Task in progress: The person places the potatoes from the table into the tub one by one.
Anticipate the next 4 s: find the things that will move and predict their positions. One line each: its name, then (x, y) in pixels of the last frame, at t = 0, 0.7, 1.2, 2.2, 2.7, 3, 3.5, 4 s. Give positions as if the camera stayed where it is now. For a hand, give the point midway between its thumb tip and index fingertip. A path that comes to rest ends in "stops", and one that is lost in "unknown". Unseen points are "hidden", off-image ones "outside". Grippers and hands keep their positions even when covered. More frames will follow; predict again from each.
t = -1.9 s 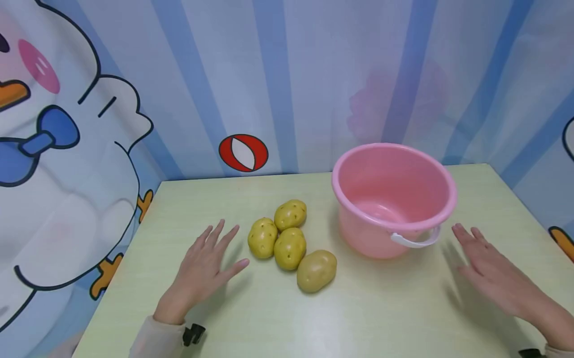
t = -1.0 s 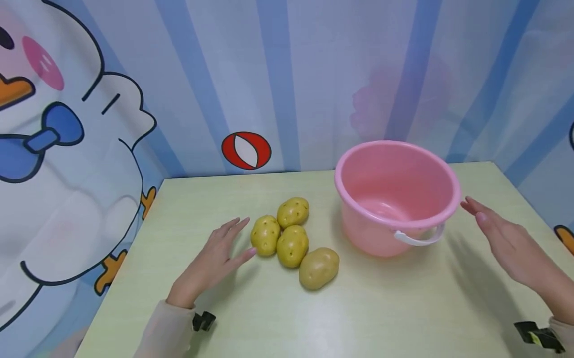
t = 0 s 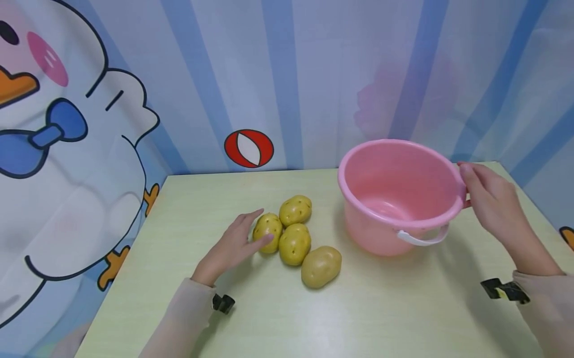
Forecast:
yellow potato: (268, 234) (268, 234) (269, 233) (269, 233) (268, 233) (267, 233) (264, 228) (263, 220)
left hand: (269, 219) (273, 220) (273, 221) (274, 219) (272, 219) (272, 219) (269, 214) (268, 207)

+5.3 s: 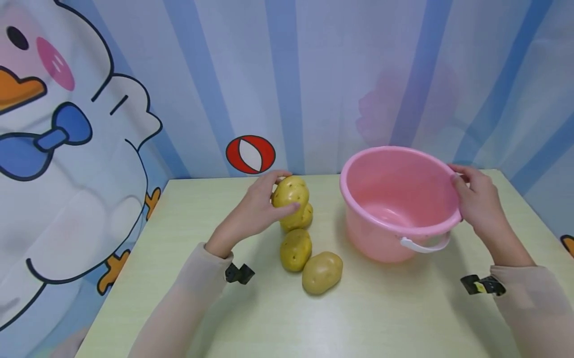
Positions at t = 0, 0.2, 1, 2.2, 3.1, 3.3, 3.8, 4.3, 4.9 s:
yellow potato: (291, 197) (294, 194) (325, 183) (371, 170) (391, 165) (393, 166) (400, 220) stops
left hand: (294, 188) (299, 186) (325, 171) (371, 161) (390, 157) (393, 158) (386, 160) (377, 161) (366, 158)

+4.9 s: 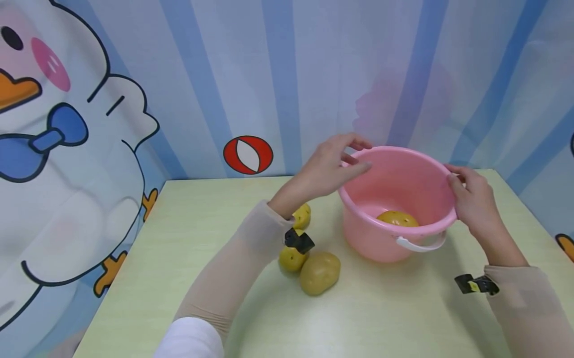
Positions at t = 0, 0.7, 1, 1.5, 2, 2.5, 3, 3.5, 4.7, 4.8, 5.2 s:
left hand: (364, 159) (346, 154) (338, 155) (328, 160) (313, 167) (304, 174) (296, 184) (292, 191) (293, 201) stops

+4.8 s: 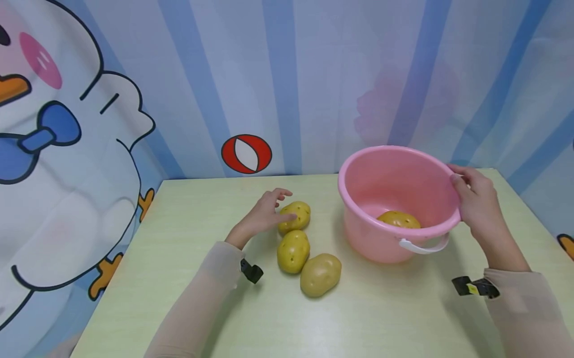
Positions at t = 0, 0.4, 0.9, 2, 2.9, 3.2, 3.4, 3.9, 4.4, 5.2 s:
yellow potato: (294, 217) (294, 217) (294, 217) (295, 216) (293, 216) (289, 216) (287, 216) (286, 212) (286, 210) (288, 202)

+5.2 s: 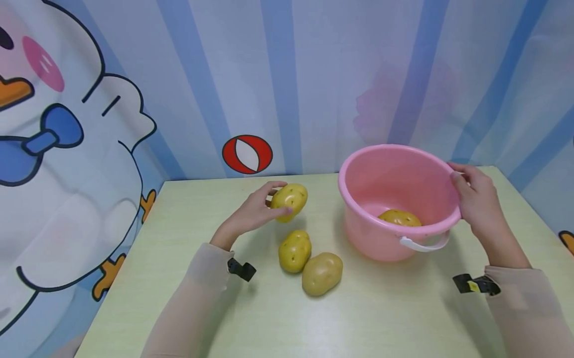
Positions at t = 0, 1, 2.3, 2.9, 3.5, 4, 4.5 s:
yellow potato: (289, 202) (297, 194) (316, 185) (328, 178) (339, 170) (350, 165) (357, 162)
left hand: (289, 195) (297, 188) (314, 178) (324, 172) (334, 165) (345, 160) (351, 157)

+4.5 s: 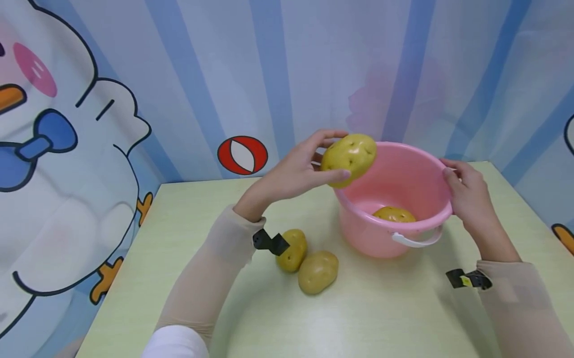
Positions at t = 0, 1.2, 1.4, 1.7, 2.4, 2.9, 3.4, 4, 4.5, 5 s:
yellow potato: (349, 160) (364, 151) (365, 149) (367, 148) (391, 208) stops
left hand: (343, 156) (360, 150) (361, 148) (363, 147) (362, 146) (354, 150) (345, 149) (337, 149) (327, 153) (318, 157)

